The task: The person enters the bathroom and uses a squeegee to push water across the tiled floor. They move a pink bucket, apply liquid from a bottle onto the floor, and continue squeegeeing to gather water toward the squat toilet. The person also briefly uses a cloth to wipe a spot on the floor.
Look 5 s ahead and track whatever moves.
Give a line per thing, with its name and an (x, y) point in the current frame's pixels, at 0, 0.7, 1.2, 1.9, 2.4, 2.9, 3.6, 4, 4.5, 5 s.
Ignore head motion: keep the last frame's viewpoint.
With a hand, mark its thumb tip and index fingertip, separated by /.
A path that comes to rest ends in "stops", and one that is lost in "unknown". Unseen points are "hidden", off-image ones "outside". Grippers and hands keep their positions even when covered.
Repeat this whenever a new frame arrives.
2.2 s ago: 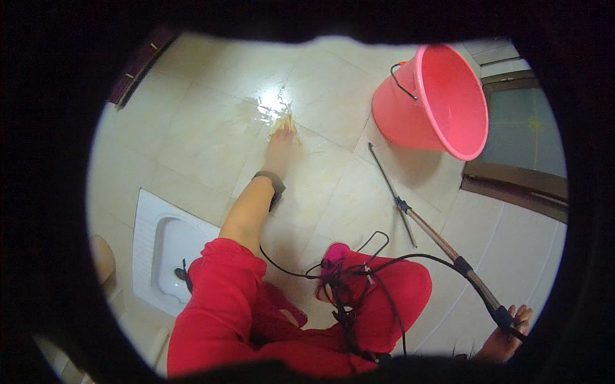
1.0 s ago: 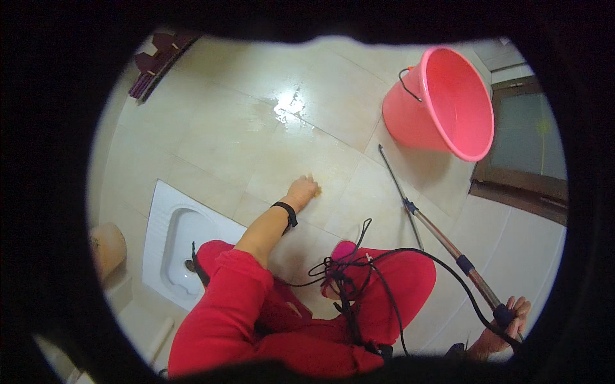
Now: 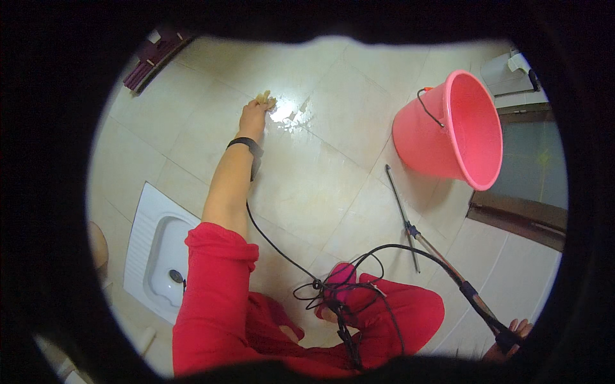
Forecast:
long-handled metal floor squeegee: (459, 280) (480, 284) (453, 249) hidden hidden hidden hidden hidden hidden hidden
small yellowish cloth: (266, 100) (207, 146) (152, 226) hidden hidden hidden hidden hidden hidden hidden
left hand: (268, 105)/(265, 101) (213, 157)/(207, 157) (158, 243)/(154, 235) unknown

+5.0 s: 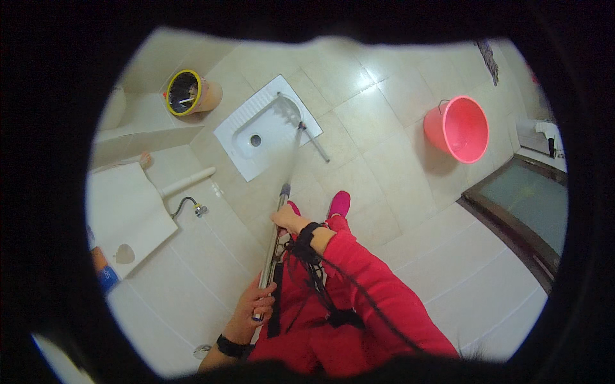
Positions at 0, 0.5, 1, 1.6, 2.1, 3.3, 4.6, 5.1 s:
long-handled metal floor squeegee: (285, 190) (363, 111) (248, 176) (326, 171) (278, 202) (437, 71) (500, 32) (437, 38)
left hand: (267, 287)/(271, 275) (345, 167)/(348, 151) (238, 269)/(242, 270) (283, 245)/(292, 230) (241, 294)/(248, 287) (433, 108)/(431, 108) (501, 34)/(501, 34) (487, 57)/(493, 58)
right hand: (271, 217)/(274, 218) (354, 124)/(354, 128) (254, 214)/(256, 214) (318, 184)/(319, 188) (272, 227)/(275, 226) (409, 96)/(410, 101) (485, 42)/(484, 44) (420, 64)/(421, 72)

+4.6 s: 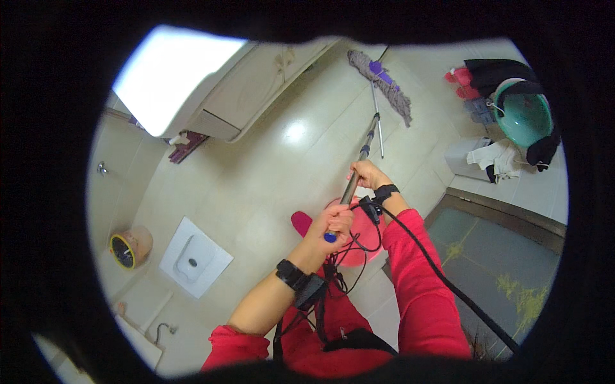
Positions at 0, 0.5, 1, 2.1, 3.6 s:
long-handled metal floor squeegee: (364, 153) (244, 255) (290, 173) (348, 199) (211, 300)
left hand: (339, 205)/(334, 213) (237, 355)/(237, 363) (283, 280)/(279, 278) (294, 300)/(312, 293) (222, 377)/(226, 371)
right hand: (347, 168)/(346, 169) (238, 281)/(247, 278) (280, 193)/(287, 196) (321, 220)/(323, 221) (217, 315)/(221, 311)

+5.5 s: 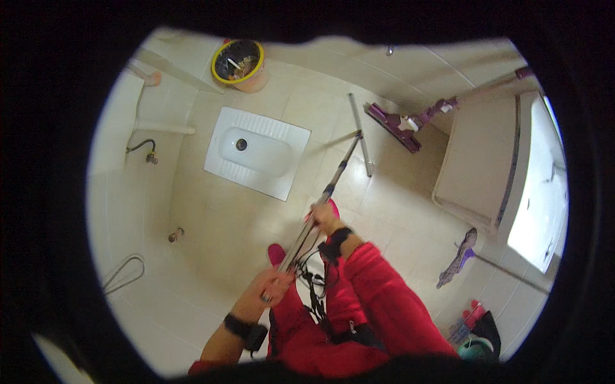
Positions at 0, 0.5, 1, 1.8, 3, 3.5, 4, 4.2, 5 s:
long-handled metal floor squeegee: (329, 190) (300, 156) (252, 196) (245, 244) (246, 282) (361, 308) (282, 303) (254, 309) (188, 362)
left hand: (283, 278)/(291, 276) (285, 267)/(295, 262) (263, 298)/(267, 291) (237, 336)/(237, 332) (240, 365)/(241, 357) (325, 352)/(322, 354) (267, 374)/(268, 371) (262, 380)/(264, 376) (216, 380)/(219, 381)
right hand: (306, 212)/(307, 214) (287, 182)/(290, 186) (255, 222)/(259, 219) (251, 254)/(254, 254) (231, 286)/(234, 287) (349, 299)/(347, 301) (265, 302)/(264, 304) (244, 309)/(244, 313) outside

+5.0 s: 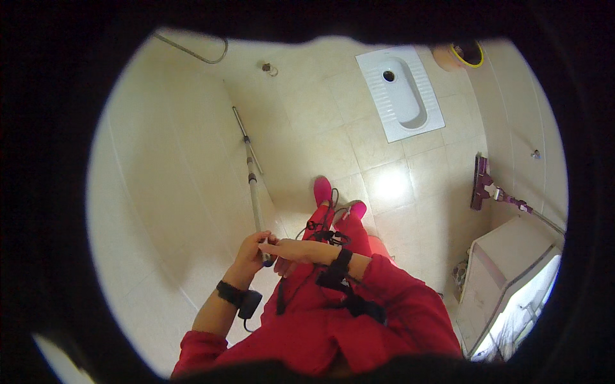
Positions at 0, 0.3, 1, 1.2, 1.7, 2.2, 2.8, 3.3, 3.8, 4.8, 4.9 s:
long-handled metal floor squeegee: (253, 180) (254, 178) (434, 103) (421, 97) (413, 68) (460, 51) (457, 42) (449, 132) (350, 254) (412, 81) (417, 81)
left hand: (266, 234)/(270, 238) (263, 200)/(263, 205) (435, 124)/(432, 125) (415, 119)/(411, 119) (405, 94)/(408, 91) (443, 71)/(441, 72) (439, 63)/(437, 64) (445, 130)/(444, 127) (346, 246)/(344, 246) (407, 82)/(405, 81) (409, 82)/(408, 79)
right hand: (260, 245)/(270, 263) (259, 240)/(262, 246) (462, 157)/(468, 164) (459, 152)/(463, 158) (462, 110)/(468, 114) (495, 86)/(500, 93) (474, 50)/(478, 49) (453, 181)/(448, 173) (335, 256)/(336, 246) (355, 227)/(353, 220) (355, 229)/(353, 221)

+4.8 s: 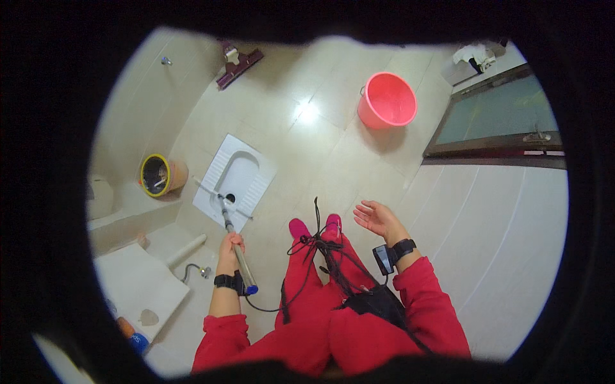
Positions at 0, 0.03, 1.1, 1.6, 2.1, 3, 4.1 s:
long-handled metal floor squeegee: (230, 228) (226, 224) (358, 65) (370, 69) (392, 64) (445, 114) (425, 73)
pink plastic bucket: (387, 101) (387, 101) (385, 94) (386, 99) (388, 137) (396, 164) (396, 164)
left hand: (234, 230)/(235, 233) (232, 229)/(232, 232) (346, 68)/(353, 75) (362, 66)/(366, 74) (388, 60)/(387, 69) (445, 112)/(442, 116) (422, 82)/(424, 84)
right hand: (366, 201)/(361, 203) (367, 199)/(362, 201) (400, 100)/(397, 106) (401, 114)/(400, 114) (399, 157)/(398, 156) (432, 116)/(431, 118) (413, 83)/(411, 85)

